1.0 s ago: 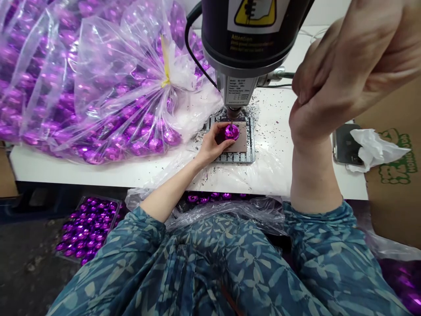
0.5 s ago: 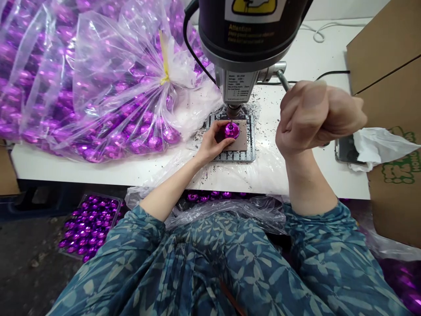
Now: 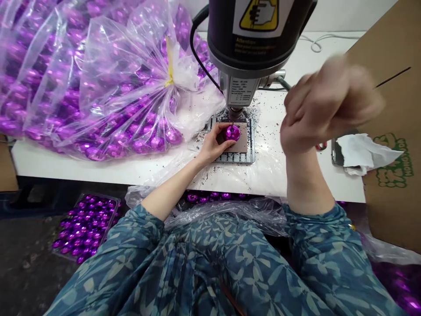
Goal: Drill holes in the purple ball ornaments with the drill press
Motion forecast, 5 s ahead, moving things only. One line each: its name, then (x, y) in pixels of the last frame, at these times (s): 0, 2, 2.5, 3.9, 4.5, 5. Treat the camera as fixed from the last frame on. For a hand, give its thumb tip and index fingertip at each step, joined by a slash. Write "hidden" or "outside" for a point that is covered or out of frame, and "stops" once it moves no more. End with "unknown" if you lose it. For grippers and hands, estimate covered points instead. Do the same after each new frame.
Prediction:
drill press feed lever: (283, 83) (295, 55) (292, 65) (294, 72) (291, 80) (286, 86)
purple ball ornament: hidden (203, 97) (205, 127) (233, 133) stops
left hand: (236, 141)/(230, 125) (197, 91)/(196, 79) (198, 114)/(205, 118) (237, 141)/(231, 126) stops

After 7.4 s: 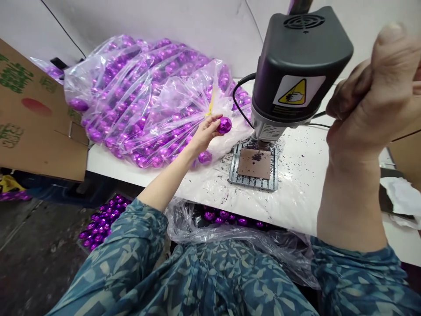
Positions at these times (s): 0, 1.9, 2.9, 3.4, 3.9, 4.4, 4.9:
drill press feed lever: (319, 115) hidden hidden (327, 122) (323, 114) (320, 118) (321, 126)
purple ball ornament: hidden hidden hidden hidden hidden (230, 145) (244, 157)

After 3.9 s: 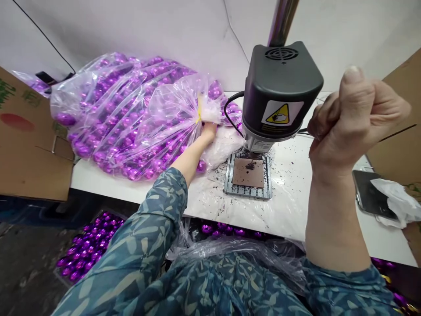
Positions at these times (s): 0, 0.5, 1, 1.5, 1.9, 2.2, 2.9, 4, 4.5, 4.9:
drill press feed lever: (303, 131) (301, 136) (303, 141) (304, 142) (303, 141) (301, 141) (294, 147) hidden (298, 131) (299, 133)
purple ball ornament: hidden (222, 156) (236, 167) (242, 165) (247, 169) (248, 169) (248, 169) (239, 190) hidden hidden
right hand: (355, 67)/(329, 124) (387, 75)/(332, 121) (362, 83)/(335, 114) (379, 102)/(336, 113) (363, 94)/(329, 114) (359, 93)/(324, 118) (332, 149)/(309, 164) unknown

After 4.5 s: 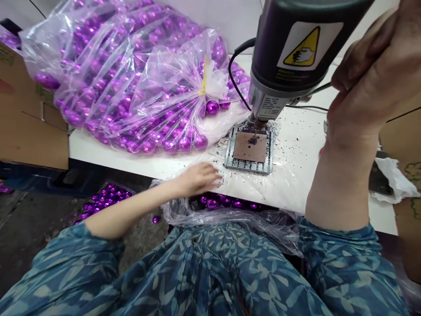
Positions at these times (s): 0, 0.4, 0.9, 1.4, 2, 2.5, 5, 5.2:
drill press feed lever: (321, 88) (325, 84) (324, 90) (326, 93) (327, 93) (317, 102) (325, 85) (329, 79)
purple ball ornament: (212, 108) (210, 102) (235, 133) (249, 140) (252, 144) (252, 144) hidden hidden
left hand: (220, 170)/(223, 170) (218, 113)/(219, 104) (231, 130)/(233, 127) (248, 145)/(245, 133) (255, 153)/(251, 137) (255, 153)/(250, 137) (223, 113)/(229, 107) (230, 111)/(236, 102)
right hand: outside/(386, 56) outside/(374, 47) outside/(375, 44) outside/(370, 62) unknown

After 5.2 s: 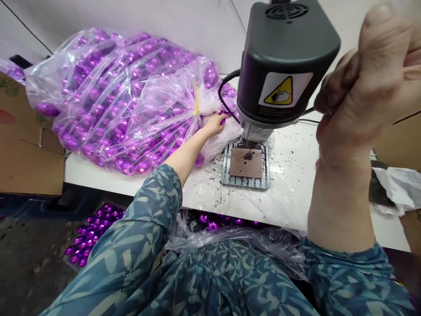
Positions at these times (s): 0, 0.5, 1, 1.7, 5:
purple ball ornament: (222, 119) (215, 138) (238, 159) (249, 163) hidden
left hand: (223, 126)/(229, 118) (208, 127)/(221, 131) (237, 160)/(235, 146) (247, 167)/(247, 151) unknown
right hand: (379, 7)/(355, 78) (399, 1)/(358, 74) outside/(360, 69) outside/(364, 75) (417, 23)/(342, 94)

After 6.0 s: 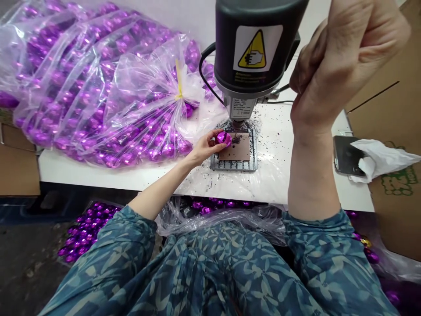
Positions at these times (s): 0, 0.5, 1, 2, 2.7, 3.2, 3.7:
drill press feed lever: (283, 89) (284, 88) (281, 93) (277, 107) (280, 88) (281, 86) (281, 85)
purple ball ornament: (223, 140) (231, 140) (235, 142) (235, 143) (193, 212) hidden hidden
left hand: (227, 146)/(224, 131) (234, 147)/(230, 133) (238, 152)/(234, 136) (239, 152)/(233, 137) (197, 218)/(200, 208) (193, 123)/(201, 121) (197, 112)/(196, 101)
right hand: outside/(323, 49) outside/(325, 53) (344, 9)/(313, 78) (291, 121)/(288, 144) outside/(328, 49) unknown

